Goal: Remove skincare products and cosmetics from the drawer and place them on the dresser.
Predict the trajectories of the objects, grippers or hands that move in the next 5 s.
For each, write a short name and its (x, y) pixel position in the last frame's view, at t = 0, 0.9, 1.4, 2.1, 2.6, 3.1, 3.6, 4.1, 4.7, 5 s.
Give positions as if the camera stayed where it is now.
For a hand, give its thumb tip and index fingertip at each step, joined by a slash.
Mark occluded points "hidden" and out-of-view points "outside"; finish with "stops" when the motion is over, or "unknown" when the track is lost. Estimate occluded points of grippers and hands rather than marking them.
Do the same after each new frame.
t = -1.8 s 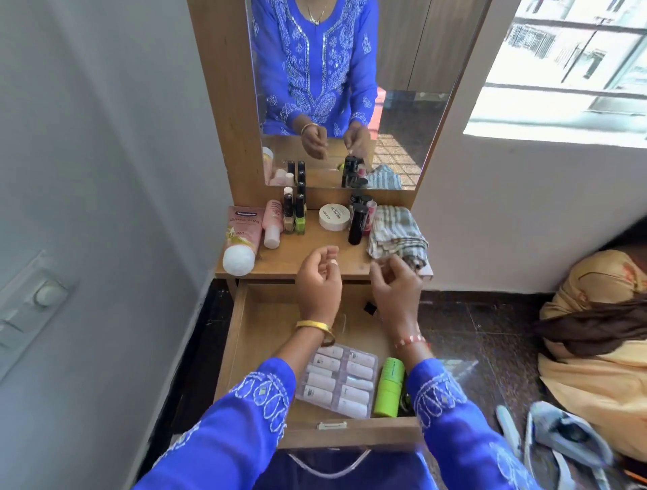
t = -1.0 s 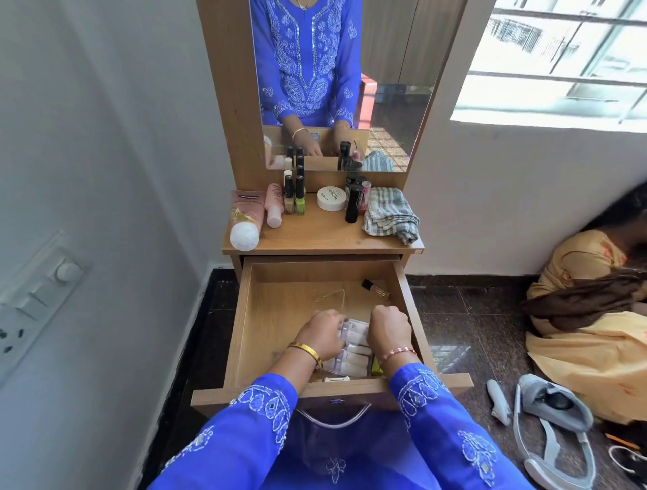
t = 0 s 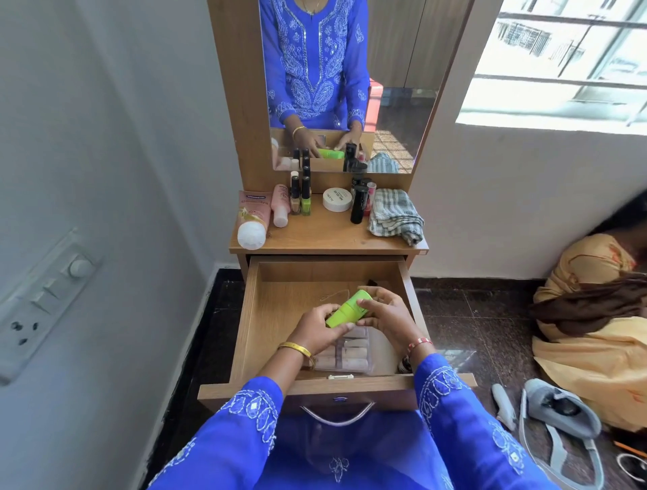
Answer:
lime green bottle: (349, 309) (332, 312) (329, 311) (324, 285) (311, 212) (318, 201) (316, 202) (325, 190) (337, 175) (337, 176)
small dark bottle with white label: hidden hidden hidden (349, 285) (328, 204) (322, 196) (317, 189) stops
left hand: (355, 325)/(345, 310) (339, 310)/(331, 295) (336, 309)/(328, 293) (329, 282)/(320, 264) (318, 211)/(310, 190) (319, 198)/(310, 178) (318, 204)/(306, 181) (314, 214)/(311, 197) (319, 207)/(323, 198) (316, 218)/(323, 210)
right hand: (358, 301)/(356, 293) (392, 349)/(387, 347) (375, 340)/(377, 332) (356, 278)/(351, 272) (338, 191)/(329, 190) (328, 177)/(320, 178) (321, 162)/(320, 164) (326, 179)/(326, 164) (340, 165)/(338, 146) (346, 155)/(347, 142)

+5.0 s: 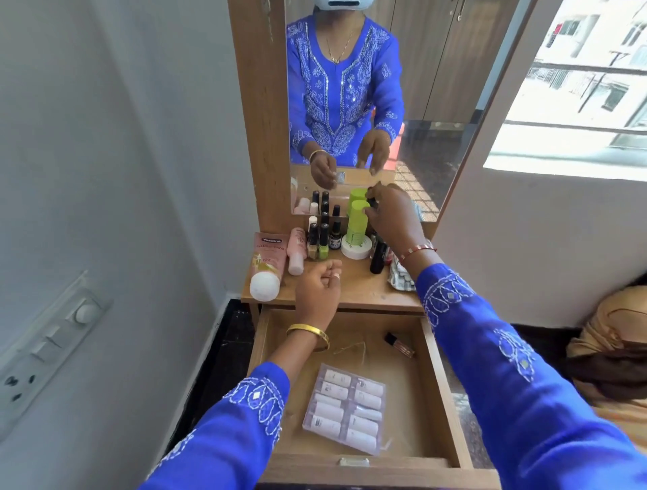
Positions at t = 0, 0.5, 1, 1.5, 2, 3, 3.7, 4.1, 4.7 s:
clear plastic case of pale tubes: (346, 409) (346, 409) (347, 410) (344, 413) (341, 365) (346, 292) stops
small lip gloss with black cap: (399, 345) (399, 345) (399, 345) (399, 345) (399, 345) (399, 345) (399, 345) (399, 345) (386, 362)
left hand: (334, 272)/(341, 263) (314, 357)/(328, 347) (316, 388)/(318, 380) (318, 394)/(317, 403) (315, 356)/(314, 352) (333, 306)/(315, 277) (330, 299)/(314, 275) (323, 341)/(322, 327) (326, 361)/(333, 355)
right hand: (369, 206)/(370, 192) (362, 349)/(369, 362) (353, 390)/(378, 395) (354, 388)/(375, 385) (367, 353)/(365, 357) (365, 304)/(373, 296) (362, 306)/(372, 291) (400, 354)/(392, 343) (400, 362)/(401, 362)

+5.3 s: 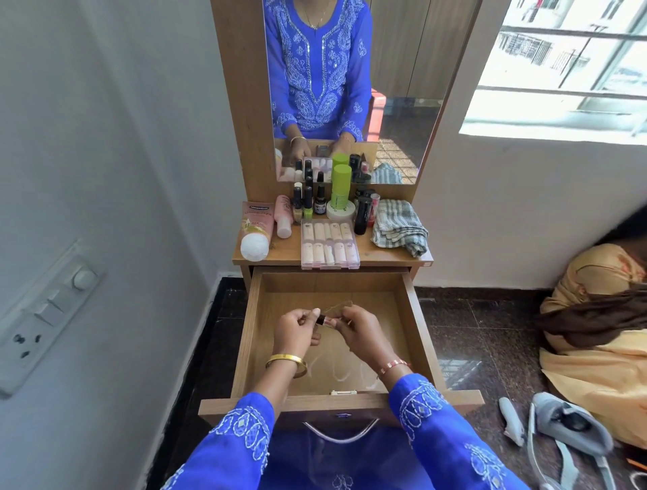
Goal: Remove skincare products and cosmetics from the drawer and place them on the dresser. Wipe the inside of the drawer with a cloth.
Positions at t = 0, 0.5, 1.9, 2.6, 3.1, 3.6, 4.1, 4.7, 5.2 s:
small lip gloss with black cap: (330, 321) (330, 315) (365, 248) stops
grey and white checked cloth: (399, 226) (399, 226) (399, 226) (403, 228) (346, 267) (364, 322) (291, 358) (296, 351) (375, 331)
left hand: (315, 309)/(319, 318) (315, 307)/(320, 309) (330, 247)/(336, 237) (323, 247)/(330, 239) (343, 266)/(349, 270) (320, 310)/(334, 311) (267, 303)/(277, 299) (264, 306)/(273, 301) (265, 309)/(274, 302)
right hand: (330, 320)/(331, 319) (336, 314)/(333, 317) (371, 241)/(372, 246) (410, 244)/(412, 230) (341, 309)/(348, 288) (357, 310)/(356, 299) (309, 370)/(288, 360) (306, 378)/(293, 348) (381, 339)/(378, 306)

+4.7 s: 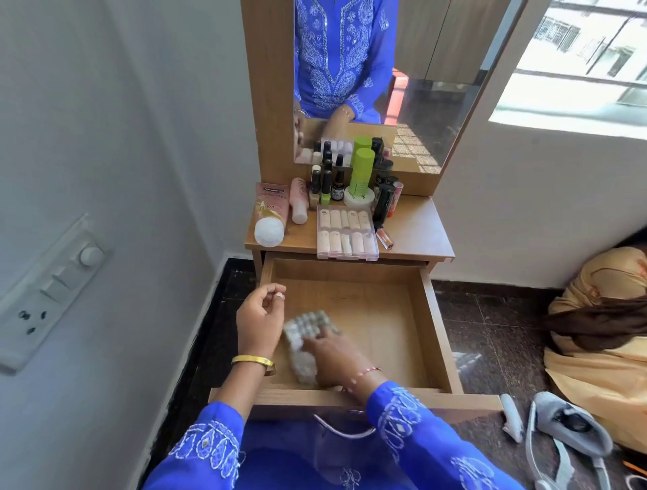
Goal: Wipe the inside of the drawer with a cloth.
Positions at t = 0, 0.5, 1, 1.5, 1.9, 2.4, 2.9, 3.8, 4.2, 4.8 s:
grey and white checked cloth: (306, 341) (387, 325) (290, 351) (383, 315) (284, 315) (288, 359) (278, 318) (423, 364) (336, 375) (435, 280)
left hand: (277, 294)/(286, 290) (278, 297)/(287, 291) (270, 293)/(279, 287) (259, 305)/(248, 290) (262, 308)/(264, 287) (260, 311)/(264, 290) (259, 310)/(263, 289) (309, 312)/(323, 295) (288, 309)/(304, 294) (302, 316)/(314, 310)
right hand: (316, 369)/(303, 338) (393, 334)/(391, 300) (287, 371)/(286, 343) (365, 313)/(398, 295) (268, 318)/(278, 287) (283, 345)/(273, 341) (272, 299)/(274, 289) (377, 359)/(373, 356) (318, 381)/(309, 372) (401, 309)/(407, 303)

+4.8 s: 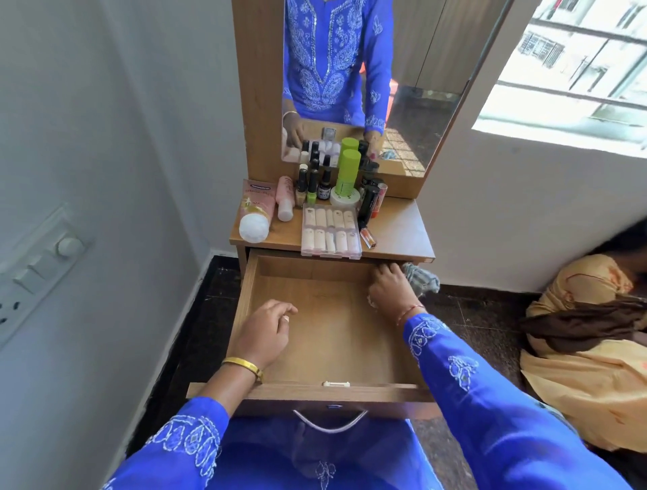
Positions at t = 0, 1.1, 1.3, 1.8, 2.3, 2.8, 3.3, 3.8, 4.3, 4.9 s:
grey and white checked cloth: (416, 280) (343, 281) (272, 291) (269, 354) (348, 300) (345, 357) (306, 339) (298, 307) (290, 313) (296, 307)
left hand: (284, 312)/(297, 306) (248, 306)/(236, 281) (248, 307)/(238, 282) (246, 303)/(237, 282) (247, 306)/(235, 283) (248, 306)/(235, 282) (252, 297)/(264, 279) (288, 290)/(297, 304) (278, 304)/(286, 301) (294, 317)/(293, 300)
right hand: (383, 307)/(388, 302) (354, 283)/(377, 271) (276, 292)/(276, 274) (271, 362)/(257, 329) (344, 296)/(349, 279) (341, 358)/(338, 357) (304, 324)/(299, 327) (312, 306)/(295, 301) (309, 303)/(315, 287) (299, 313)/(306, 300)

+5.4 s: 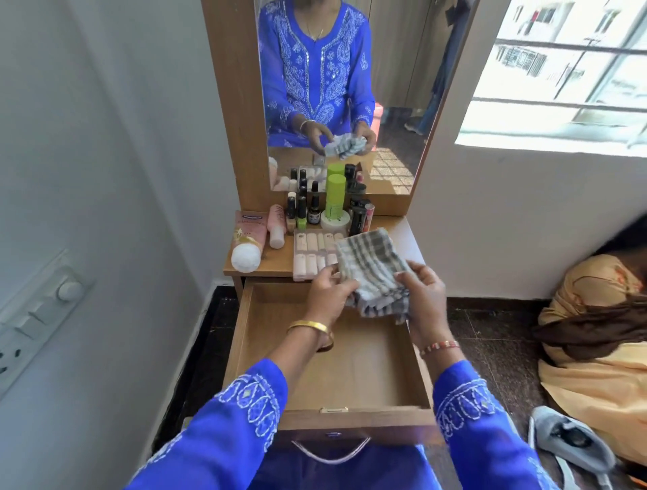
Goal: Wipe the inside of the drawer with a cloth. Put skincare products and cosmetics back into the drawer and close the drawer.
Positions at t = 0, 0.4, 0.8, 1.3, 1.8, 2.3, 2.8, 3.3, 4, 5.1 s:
clear plastic case of pale tubes: (318, 255) (318, 255) (318, 255) (318, 255) (320, 252) (320, 266) (308, 326) (325, 335) (329, 329) (306, 349)
grey and white checked cloth: (373, 273) (397, 243) (396, 239) (393, 230) (395, 238) stops
left hand: (359, 280)/(354, 262) (379, 259)/(378, 249) (368, 258)/(370, 251) (345, 258)/(354, 251) (280, 282)/(287, 272) (280, 276)/(293, 279) (283, 327)/(285, 317) (305, 338)/(307, 341) (308, 344)/(307, 326) (213, 273)/(214, 263)
right hand: (394, 276)/(396, 266) (410, 241)/(410, 243) (399, 270)/(398, 254) (393, 257)/(389, 238) (329, 284)/(321, 265) (326, 281)/(318, 268) (323, 342)/(331, 321) (342, 334)/(350, 329) (349, 344)/(356, 326) (244, 269)/(238, 235)

